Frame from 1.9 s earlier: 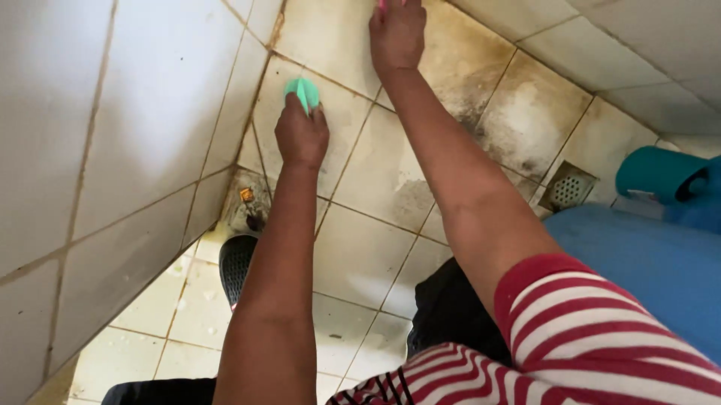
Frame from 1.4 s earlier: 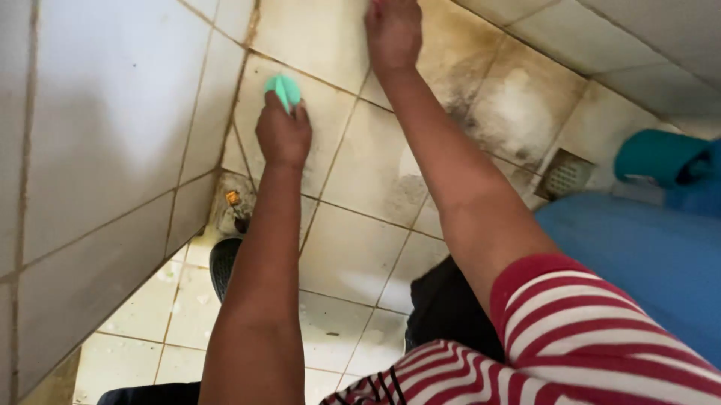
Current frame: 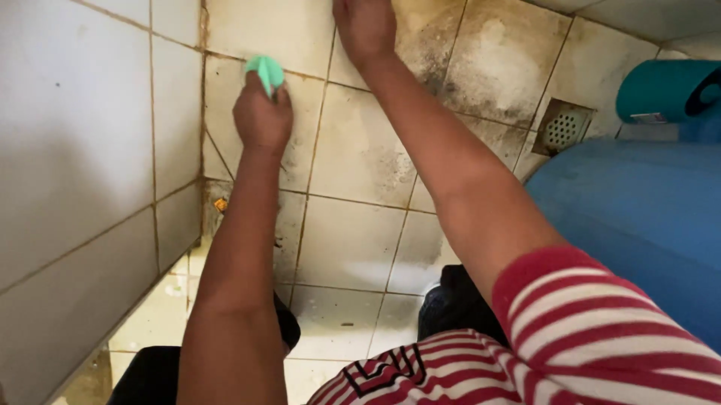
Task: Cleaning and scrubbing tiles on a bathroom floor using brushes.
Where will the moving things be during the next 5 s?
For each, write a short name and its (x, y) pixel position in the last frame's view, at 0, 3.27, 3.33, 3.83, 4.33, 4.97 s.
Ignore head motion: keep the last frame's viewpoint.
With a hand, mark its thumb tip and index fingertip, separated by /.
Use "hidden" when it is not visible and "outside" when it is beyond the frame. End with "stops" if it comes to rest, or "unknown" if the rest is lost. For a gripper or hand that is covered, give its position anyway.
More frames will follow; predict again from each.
green scrub brush: (265, 74) hidden (308, 51) (305, 45) (324, 57) (446, 37)
pink scrub brush: hidden (392, 48) (424, 48) (377, 101) (477, 87) (473, 79)
right hand: (336, 5)/outside (377, 79)/(377, 63) (408, 74)/(410, 56) (364, 126)/(362, 110) (455, 105)/(464, 91) (450, 99)/(459, 87)

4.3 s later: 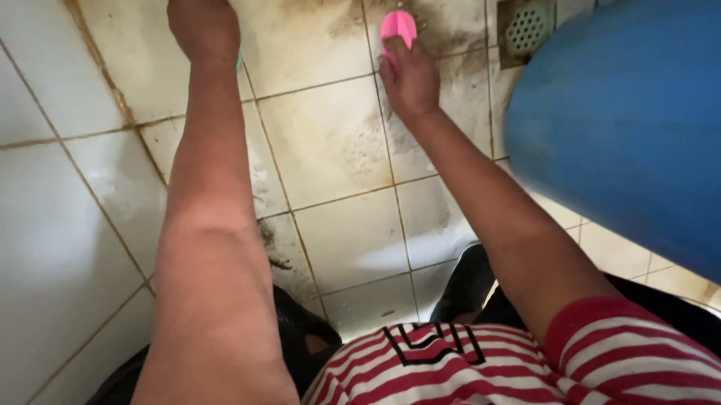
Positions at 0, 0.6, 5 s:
green scrub brush: (239, 61) outside hidden
pink scrub brush: (398, 32) (390, 25) (352, 151)
left hand: outside/(212, 1) (348, 1)/outside (259, 9)/(259, 19)
right hand: (383, 59)/(386, 41) (377, 55)/(380, 39) (356, 173)/(354, 165)

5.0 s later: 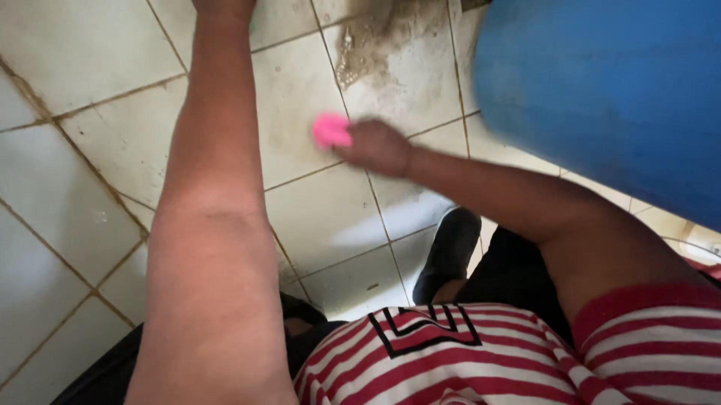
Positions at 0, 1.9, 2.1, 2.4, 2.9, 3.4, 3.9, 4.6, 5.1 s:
green scrub brush: hidden hidden hidden outside outside outside (299, 3) (305, 2) (313, 7)
pink scrub brush: (332, 132) (378, 6) (331, 40) (379, 13) (383, 7) (351, 33) (417, 3) (409, 7) (390, 16)
right hand: (340, 155)/(336, 146) (363, 37)/(362, 23) (329, 69)/(325, 55) (365, 43)/(368, 33) (368, 36)/(369, 23) (345, 63)/(341, 48) (393, 26)/(395, 5) (402, 14)/outside (377, 58)/(380, 41)

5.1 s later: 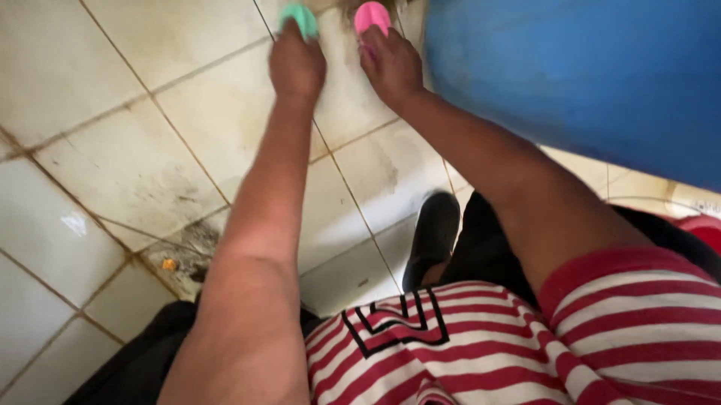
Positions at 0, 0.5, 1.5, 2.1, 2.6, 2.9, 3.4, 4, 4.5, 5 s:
green scrub brush: (299, 21) (241, 44) (254, 49) (250, 47) (243, 38) (248, 48) (248, 48) (244, 52) (249, 55) (247, 46)
pink scrub brush: (372, 20) (280, 33) hidden hidden hidden hidden outside outside outside (298, 32)
left hand: (315, 41)/(302, 33) (261, 54)/(241, 44) (271, 61)/(257, 60) (268, 51)/(252, 50) (265, 51)/(252, 50) (266, 53)/(254, 58) (264, 57)/(251, 59) (262, 62)/(247, 63) (267, 58)/(252, 56) (263, 60)/(245, 52)
right hand: (364, 61)/(365, 45) (281, 62)/(277, 50) (289, 3)/outside (258, 0)/outside outside unknown

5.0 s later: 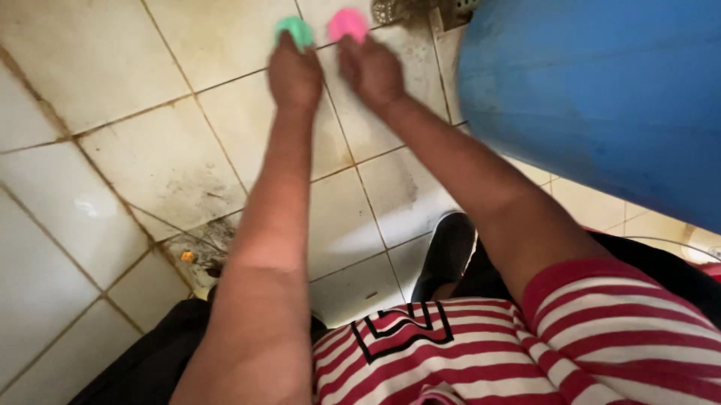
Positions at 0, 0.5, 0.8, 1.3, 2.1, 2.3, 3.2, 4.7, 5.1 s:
green scrub brush: (295, 34) (229, 32) (220, 45) (222, 49) (216, 61) (209, 50) (214, 43) (200, 38) (199, 35)
pink scrub brush: (348, 26) (310, 41) (287, 33) (244, 7) outside outside (234, 1) hidden outside
left hand: (309, 49)/(292, 39) (245, 44)/(224, 31) (239, 56)/(223, 53) (240, 56)/(227, 57) (234, 69)/(217, 68) (226, 58)/(214, 62) (229, 47)/(220, 47) (218, 45)/(204, 41) (218, 41)/(204, 44)
right hand: (344, 56)/(342, 44) (311, 69)/(311, 64) (288, 64)/(284, 54) (243, 42)/(243, 26) (228, 2)/outside (226, 6)/(228, 1) (236, 15)/(235, 7) outside outside

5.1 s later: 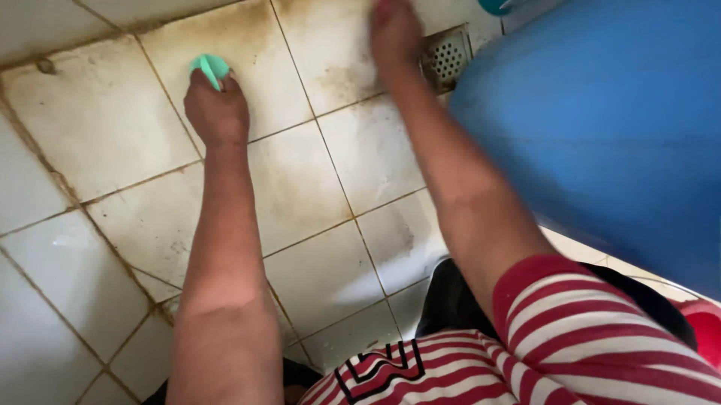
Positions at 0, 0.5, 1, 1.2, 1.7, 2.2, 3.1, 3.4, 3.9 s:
green scrub brush: (211, 71) (212, 75) (216, 62) (218, 64) (216, 65) (239, 71) (247, 83) stops
pink scrub brush: (385, 6) (403, 21) (326, 66) (397, 45) (372, 80) (435, 47) (421, 47) (460, 35) (433, 14)
left hand: (229, 74)/(216, 78) (230, 78)/(216, 81) (235, 64)/(222, 65) (233, 69)/(222, 70) (231, 69)/(218, 67) (253, 80)/(239, 77) (263, 89)/(251, 91) stops
right hand: (374, 7)/(383, 4) (386, 33)/(395, 14) (321, 93)/(320, 79) (385, 70)/(386, 57) (362, 105)/(363, 97) (417, 64)/(424, 52) (405, 61)/(411, 52) (440, 45)/(451, 34) (416, 24)/(424, 15)

